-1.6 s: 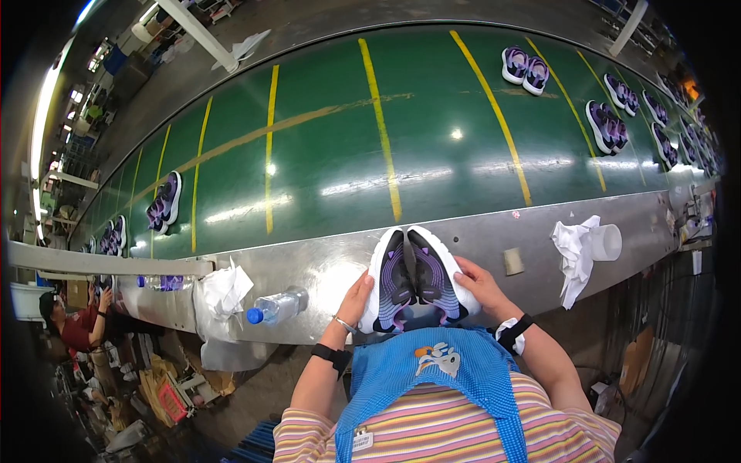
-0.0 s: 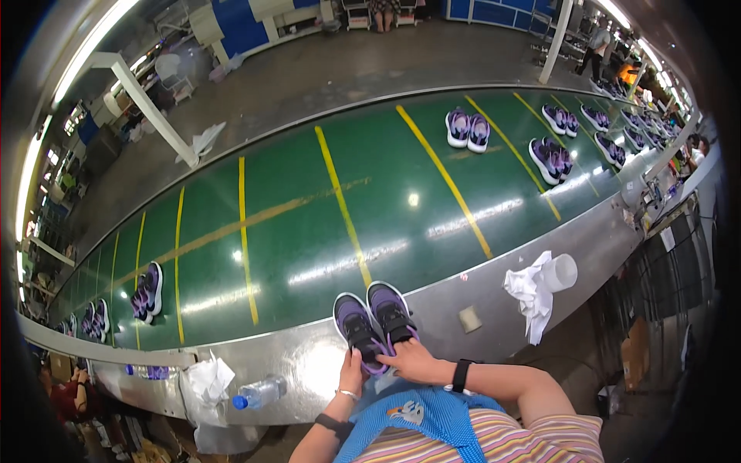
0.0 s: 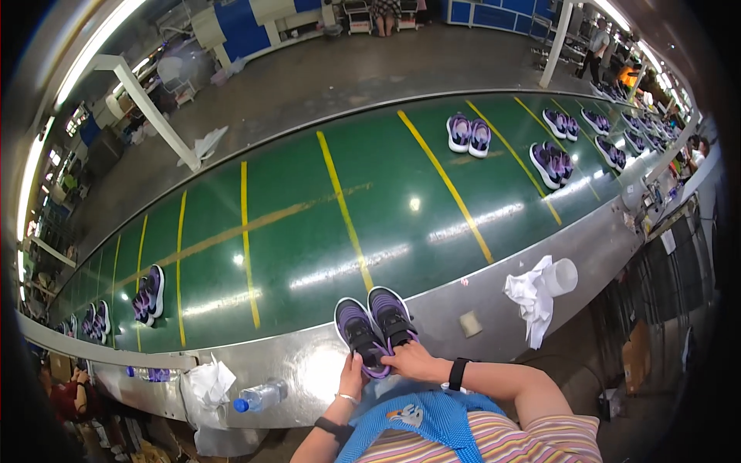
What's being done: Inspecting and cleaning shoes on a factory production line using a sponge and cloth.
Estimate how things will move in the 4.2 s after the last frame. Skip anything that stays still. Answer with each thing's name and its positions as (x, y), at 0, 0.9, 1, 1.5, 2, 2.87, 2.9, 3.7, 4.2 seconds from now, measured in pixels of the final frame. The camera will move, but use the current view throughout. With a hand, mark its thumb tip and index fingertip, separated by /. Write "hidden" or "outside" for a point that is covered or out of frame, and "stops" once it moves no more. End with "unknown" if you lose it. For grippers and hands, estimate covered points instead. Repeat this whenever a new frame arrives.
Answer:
black and purple sneaker (left shoe): (361, 337) (442, 206) stops
black and purple sneaker (right shoe): (393, 322) (476, 198) stops
black and purple sneaker (left shoe): (142, 300) (142, 300) (142, 300) (142, 300) (180, 306) (330, 391) (329, 393) hidden hidden
black and purple sneaker (right shoe): (155, 292) (155, 292) (155, 292) (148, 286) (187, 285) (358, 374) (359, 376) (375, 419) (379, 424)
clear water bottle with blue cap: (262, 396) (260, 394) (243, 387) (218, 382) (215, 384) (201, 382) stops
left hand: (358, 353)/(362, 350) (284, 394)/(255, 391) (271, 387)/(245, 384) (255, 390)/(229, 386) (255, 395)/(228, 390) (334, 413)/(321, 395) (329, 413)/(323, 395) unknown
right hand: (395, 371)/(385, 361) (392, 289)/(377, 271) (369, 308)/(356, 291) (163, 304)/(150, 294) (206, 312)/(203, 306) (382, 395)/(382, 367) (383, 395)/(380, 368) (384, 422)/(376, 410) (395, 429)/(385, 413)

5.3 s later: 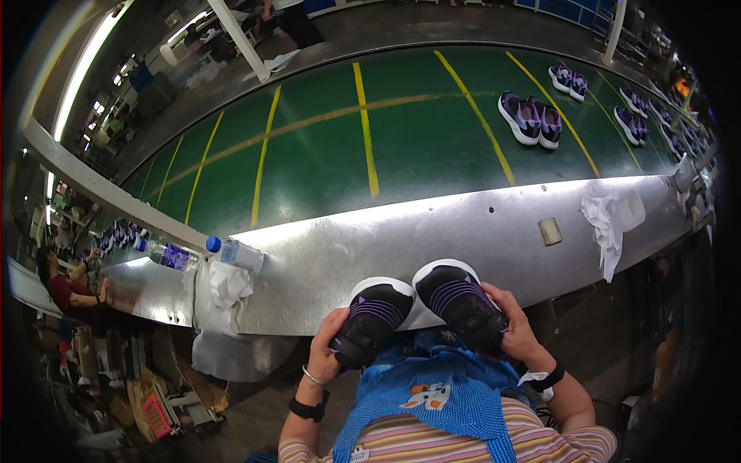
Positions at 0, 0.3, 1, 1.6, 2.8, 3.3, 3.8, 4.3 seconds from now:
black and purple sneaker (left shoe): (373, 319) (371, 289) (385, 290) (380, 277) (370, 267) (374, 252) (378, 262) (378, 252)
black and purple sneaker (right shoe): (461, 303) (454, 274) (442, 271) (439, 265) (440, 251) (423, 245) (415, 246) (423, 234)
left hand: (357, 344)/(349, 311) (362, 325)/(350, 289) (363, 295)/(367, 285) (360, 279)/(363, 269) (348, 259)/(364, 255) (354, 250)/(376, 244) (355, 267)/(366, 258) (372, 303)/(377, 278)
right hand: (479, 328)/(485, 287) (473, 308)/(484, 265) (464, 280)/(462, 265) (455, 261)/(449, 251) (456, 248)/(447, 239) (445, 240)/(422, 235) (406, 301)/(396, 285) (405, 297)/(402, 282)

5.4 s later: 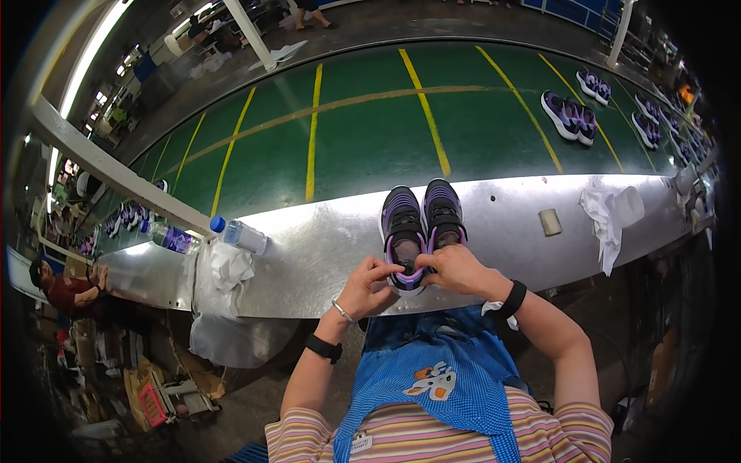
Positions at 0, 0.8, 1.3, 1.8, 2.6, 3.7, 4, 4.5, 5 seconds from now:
black and purple sneaker (left shoe): (404, 238) (405, 342) (412, 371) (413, 371) (411, 371) (404, 363) (402, 349) (418, 364) (425, 362)
beige sponge block: (550, 222) (551, 220) (447, 349) (431, 348) (446, 353) (509, 234) (507, 238) (445, 358) (463, 295)
left hand: (397, 291)/(401, 272) (403, 353)/(395, 333) (422, 387)/(424, 357) (431, 393)/(432, 366) (427, 392)/(421, 366) (408, 388)/(404, 357) (406, 373)/(401, 336) (435, 392)/(427, 367) (425, 388)/(427, 358)
right hand: (425, 283)/(423, 268) (542, 222)/(559, 211) (435, 358)/(444, 346) (422, 358)/(437, 345) (438, 365)/(449, 355) (508, 225)/(517, 226) (502, 229)/(514, 226) (427, 371)/(436, 356) (460, 284)/(461, 295)

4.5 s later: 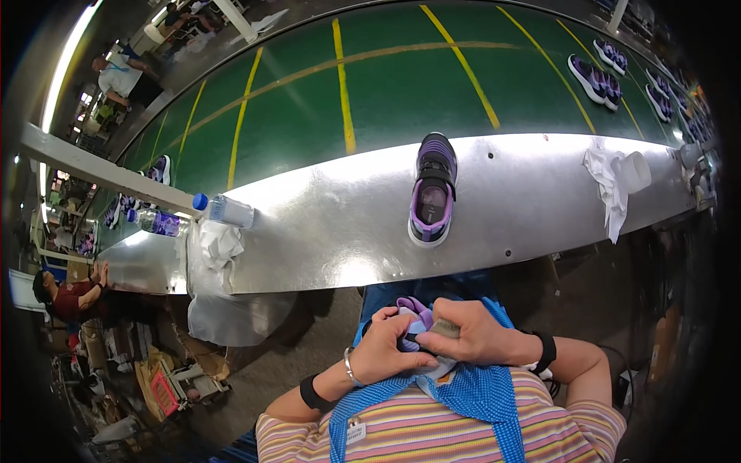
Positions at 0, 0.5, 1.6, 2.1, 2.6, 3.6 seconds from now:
black and purple sneaker (left shoe): (417, 336) (425, 333) (407, 321) (429, 294) (444, 299) (473, 307)
beige sponge block: (443, 332) (462, 262) (539, 205) stops
left hand: (435, 366)/(427, 338) (425, 361)/(426, 328) (398, 299)/(396, 308) (427, 299)/(425, 307) (427, 292)/(428, 297) (474, 297)/(467, 305)
right hand: (426, 344)/(435, 327) (459, 247)/(460, 260) (538, 193)/(543, 179) (586, 162)/(587, 158) (642, 166)/(643, 164) (634, 182)/(629, 181)

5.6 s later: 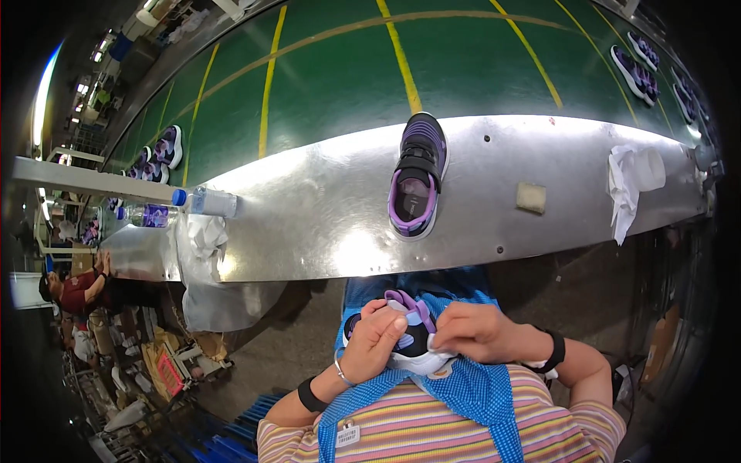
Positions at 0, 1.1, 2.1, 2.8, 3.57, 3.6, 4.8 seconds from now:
black and purple sneaker (left shoe): (408, 332) (305, 295) (380, 183) (464, 5) outside stops
black and purple sneaker (right shoe): (418, 176) (418, 176) (430, 157) (505, 2) outside stops
black and purple sneaker (left shoe): (161, 152) (161, 152) (161, 152) (161, 152) (173, 138) (171, 145) (262, 78)
black and purple sneaker (right shoe): (171, 146) (171, 146) (171, 146) (171, 146) (197, 127) (195, 135) (275, 40)
left hand: (402, 322)/(409, 330) (260, 280)/(288, 291) (367, 224)/(357, 201) (381, 194)/(375, 174) (187, 158)/(186, 152) (185, 167)/(184, 161) (264, 82)/(276, 83)
right hand: (443, 348)/(439, 345) (450, 248)/(440, 221) (420, 235)/(394, 207) (498, 35)/(493, 26) (477, 61)/(467, 48) (472, 65)/(462, 52) (414, 109)/(407, 102)

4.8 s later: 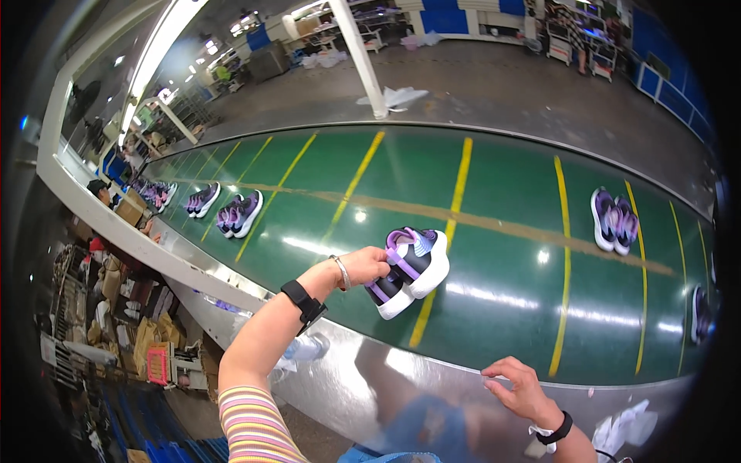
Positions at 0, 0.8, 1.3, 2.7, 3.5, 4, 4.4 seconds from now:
black and purple sneaker (left shoe): (390, 289) (407, 428) (401, 430) (390, 434) (380, 432) stops
black and purple sneaker (right shoe): (419, 259) (442, 433) (442, 457) (425, 460) outside outside outside
beige sponge block: (525, 443) (525, 443) (525, 443) (525, 443) (525, 443) (505, 456) outside
left hand: (387, 273)/(396, 275) (391, 430)/(393, 412) (377, 446)/(390, 430) (365, 451)/(376, 440) outside/(408, 454) outside outside
right hand: (488, 383)/(487, 374) (439, 439)/(466, 418) (445, 462)/(447, 447) outside/(429, 458) outside (496, 457)/(506, 449) outside

